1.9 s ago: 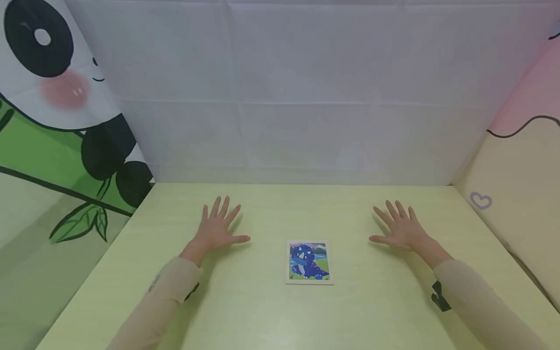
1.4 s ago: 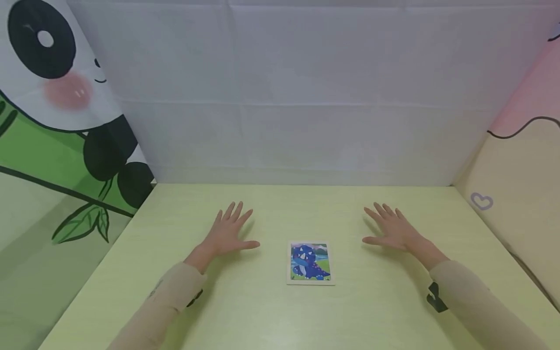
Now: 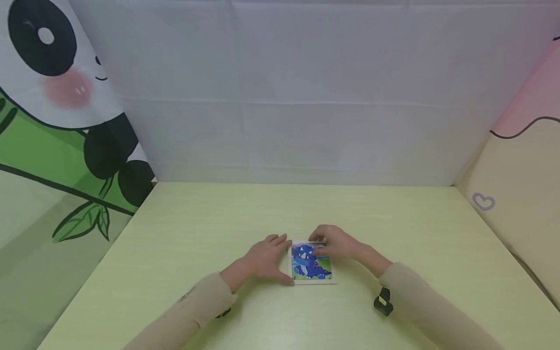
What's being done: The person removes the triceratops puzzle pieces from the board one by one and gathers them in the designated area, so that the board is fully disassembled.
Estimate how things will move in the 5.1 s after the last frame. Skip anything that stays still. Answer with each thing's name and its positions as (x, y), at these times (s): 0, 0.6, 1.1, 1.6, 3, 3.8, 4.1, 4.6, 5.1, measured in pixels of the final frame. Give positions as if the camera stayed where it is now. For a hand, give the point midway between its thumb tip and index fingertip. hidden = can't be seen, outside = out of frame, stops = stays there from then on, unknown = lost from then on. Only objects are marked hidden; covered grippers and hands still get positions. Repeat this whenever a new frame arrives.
blue and pink corner puzzle piece: (299, 250) (299, 250) (298, 250) (299, 249) (321, 242) (347, 239) stops
right hand: (302, 246) (291, 248) (292, 249) (291, 248) (315, 241) (341, 238) (341, 238) (341, 238) (326, 236)

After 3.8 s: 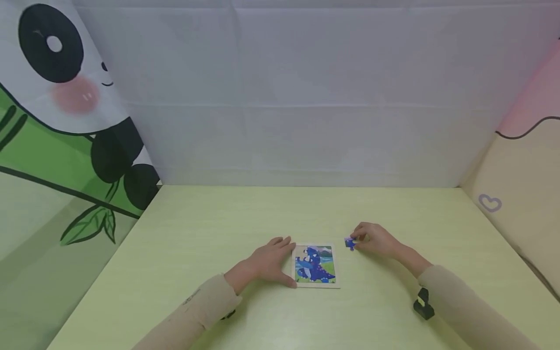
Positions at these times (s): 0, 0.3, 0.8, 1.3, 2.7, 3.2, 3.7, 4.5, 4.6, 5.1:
blue and white edge puzzle piece: (313, 252) (313, 252) (313, 252) (313, 252) (313, 251) (313, 250) (313, 251) (318, 246) (322, 243) (346, 238)
right hand: (344, 242) (344, 242) (344, 242) (329, 240) (307, 251) (306, 250) (306, 250) (313, 247) (318, 244) (342, 238)

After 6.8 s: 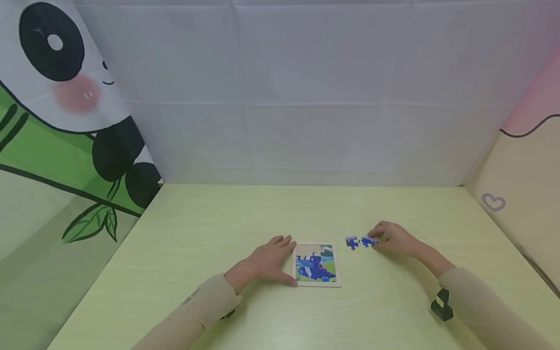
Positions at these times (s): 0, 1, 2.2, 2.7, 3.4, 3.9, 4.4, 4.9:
teal landscape corner puzzle piece: (327, 251) (327, 251) (327, 250) (327, 251) (329, 249) (350, 240) (372, 238) (386, 241)
right hand: (362, 240) (329, 244) (318, 251) (318, 249) (323, 248) (344, 241) (368, 238) (380, 241)

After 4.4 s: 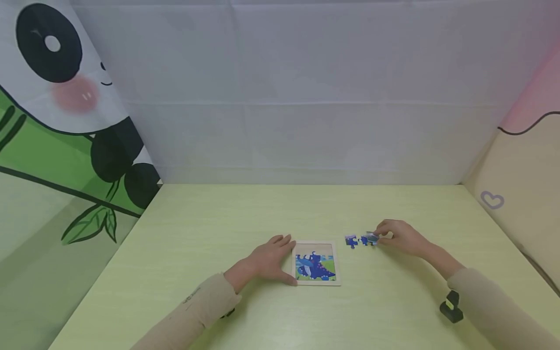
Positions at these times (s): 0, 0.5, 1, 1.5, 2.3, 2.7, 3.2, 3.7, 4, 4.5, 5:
teal landscape corner puzzle piece: (372, 236) (386, 240) stops
right hand: (367, 237) (380, 240) (379, 242) (378, 240) (329, 245) (304, 254) (293, 260) stops

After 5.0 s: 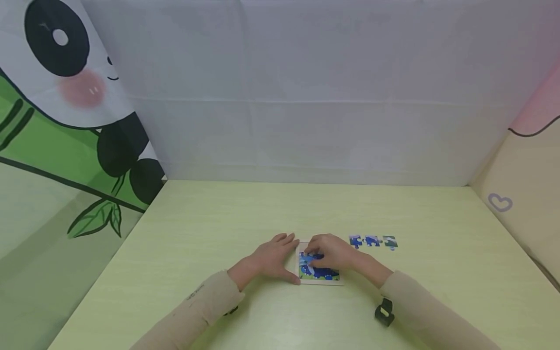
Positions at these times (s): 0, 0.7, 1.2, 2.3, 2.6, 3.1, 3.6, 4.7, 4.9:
light blue edge puzzle piece: (308, 258) (340, 253) (359, 256) stops
right hand: (299, 259) (332, 253) (351, 255) (352, 255) (349, 252) (325, 255) (310, 259) stops

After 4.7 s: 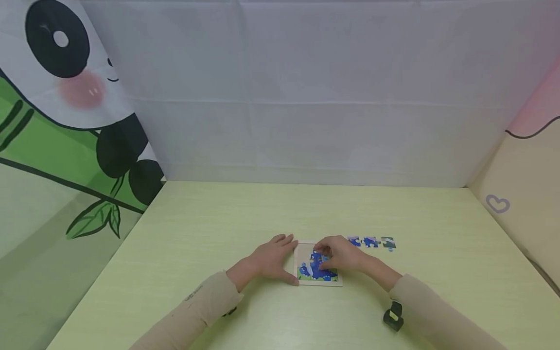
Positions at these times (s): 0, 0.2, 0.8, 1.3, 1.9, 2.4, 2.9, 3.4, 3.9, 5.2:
dark blue center puzzle piece: (318, 259) (318, 257) (340, 254) (370, 256) (376, 260) (376, 259) stops
right hand: (308, 258) (309, 257) (332, 252) (362, 254) (367, 256) (366, 255) (365, 253) (341, 253) (321, 253) (317, 257)

